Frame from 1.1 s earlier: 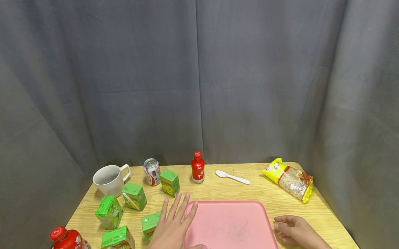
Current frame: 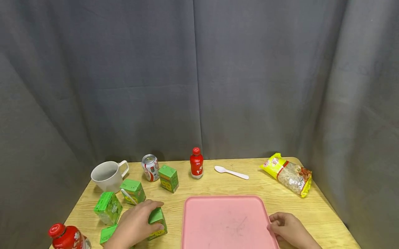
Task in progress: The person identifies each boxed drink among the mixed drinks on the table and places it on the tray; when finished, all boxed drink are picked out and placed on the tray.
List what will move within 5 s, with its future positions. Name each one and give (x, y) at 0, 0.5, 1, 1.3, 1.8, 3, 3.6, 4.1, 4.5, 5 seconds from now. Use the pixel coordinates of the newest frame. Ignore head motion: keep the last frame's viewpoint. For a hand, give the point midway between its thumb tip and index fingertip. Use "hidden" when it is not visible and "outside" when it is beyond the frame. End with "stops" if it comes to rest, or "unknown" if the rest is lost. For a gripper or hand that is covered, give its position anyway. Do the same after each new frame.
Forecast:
green chrysanthemum tea carton: (157, 223) (163, 222) (163, 221) (166, 216) (189, 205) (196, 200) stops
green and brown drink carton: (108, 235) (108, 235) (108, 235) (108, 235) (108, 235) (108, 235) (108, 235) (119, 238) stops
left hand: (167, 208) (173, 208) (172, 211) (175, 204) (195, 198) (202, 193) (173, 195) (131, 225) (134, 222) (134, 223)

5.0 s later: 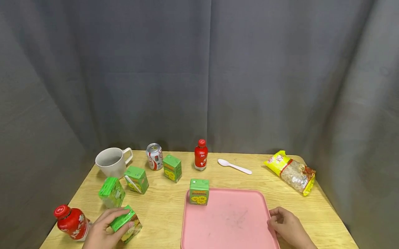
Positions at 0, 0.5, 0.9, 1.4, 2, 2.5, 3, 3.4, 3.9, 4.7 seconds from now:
green and brown drink carton: (127, 224) (129, 223) (149, 201) (192, 182) (219, 179) (226, 183) (224, 188) (224, 192) stops
left hand: (138, 211) (139, 210) (158, 192) (198, 176) (225, 173) (231, 178) (230, 183) (229, 186) (230, 186) (167, 165)

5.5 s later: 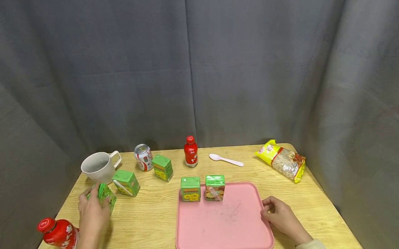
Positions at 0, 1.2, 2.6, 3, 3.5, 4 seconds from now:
bright green juice carton: (105, 198) (109, 205) (188, 177) (221, 177) (242, 182) (241, 183)
left hand: (109, 186) (117, 193) (192, 168) (226, 168) (245, 175) (245, 176)

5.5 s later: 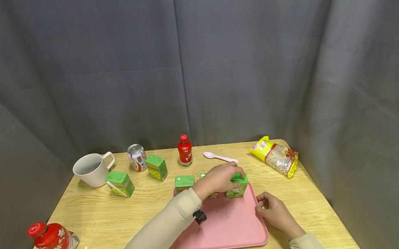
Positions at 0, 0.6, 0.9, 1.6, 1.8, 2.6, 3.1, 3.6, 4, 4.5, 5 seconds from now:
green tea carton with straw: (120, 184) (120, 184) (120, 184) (120, 184) (119, 187) (120, 188) (125, 186) (143, 188) (167, 199) (179, 205) (183, 208)
left hand: (240, 179) (206, 172) (151, 166) (126, 176) (125, 176) (128, 178) (134, 177) (151, 180) (175, 192) (186, 199) (189, 203)

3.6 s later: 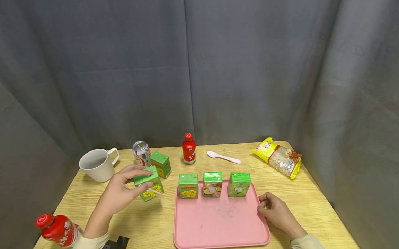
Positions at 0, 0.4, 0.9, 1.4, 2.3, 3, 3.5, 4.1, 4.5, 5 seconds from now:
green tea carton with straw: (149, 183) (172, 194) (183, 202) (187, 205) (186, 209) stops
left hand: (156, 177) (179, 189) (190, 197) (193, 200) (192, 203) (192, 200) (166, 162) (163, 159) (165, 161) (166, 162)

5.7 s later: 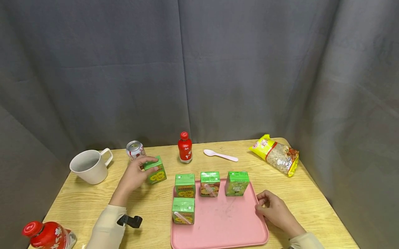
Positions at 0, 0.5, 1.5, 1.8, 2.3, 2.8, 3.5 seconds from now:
green chrysanthemum tea carton: (155, 170) (158, 167) (192, 183) (201, 187) (210, 190) (213, 193) (213, 198)
left hand: (162, 162) (165, 159) (198, 176) (207, 181) (216, 184) (219, 188) (219, 191)

